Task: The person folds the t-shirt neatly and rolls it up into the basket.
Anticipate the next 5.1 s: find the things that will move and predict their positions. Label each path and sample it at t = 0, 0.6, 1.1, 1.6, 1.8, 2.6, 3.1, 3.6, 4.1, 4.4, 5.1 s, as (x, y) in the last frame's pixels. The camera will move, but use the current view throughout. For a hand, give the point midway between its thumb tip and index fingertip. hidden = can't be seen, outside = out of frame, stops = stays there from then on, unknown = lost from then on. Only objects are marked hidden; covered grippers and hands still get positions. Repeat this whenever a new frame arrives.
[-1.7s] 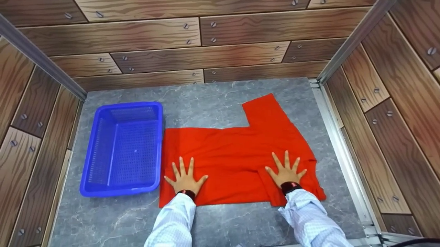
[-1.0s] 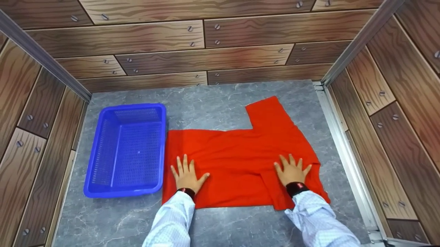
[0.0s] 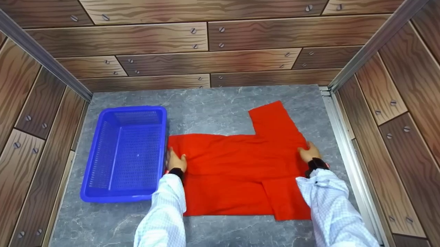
left hand: (185, 153) (186, 147) (192, 149) (204, 174) (205, 176) (206, 176) (205, 176) (198, 165) (193, 151) (187, 148) (185, 164)
right hand: (307, 146) (302, 137) (294, 138) (295, 142) (294, 147) (280, 153) (288, 144) (298, 134) (311, 119) (316, 115) (319, 134)

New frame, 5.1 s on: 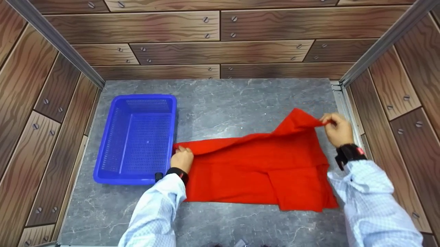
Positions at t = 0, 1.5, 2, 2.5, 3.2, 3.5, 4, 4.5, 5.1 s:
left hand: (193, 152) (212, 174) (216, 172) (207, 161) (193, 157) stops
right hand: (328, 127) (302, 157) (292, 176) unknown

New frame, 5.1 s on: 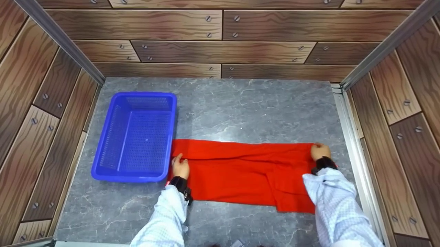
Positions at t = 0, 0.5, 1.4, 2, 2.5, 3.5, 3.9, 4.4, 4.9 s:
red t-shirt: (249, 172) (249, 172) (249, 172) (248, 173) (247, 170) (247, 166) (247, 165) (247, 163) (246, 161)
left hand: (192, 159) (196, 159) (215, 166) (217, 169) unknown
right hand: (317, 147) (314, 145) (289, 172) (280, 192) (281, 189) (281, 181) (281, 178) unknown

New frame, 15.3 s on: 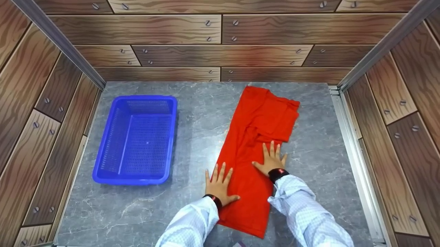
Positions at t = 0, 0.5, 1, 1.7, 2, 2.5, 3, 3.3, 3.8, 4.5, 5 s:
right hand: (263, 155) (267, 155) (257, 175) (254, 174) (253, 174) (257, 179) (260, 180) (261, 180) (254, 156) (244, 155) (245, 151)

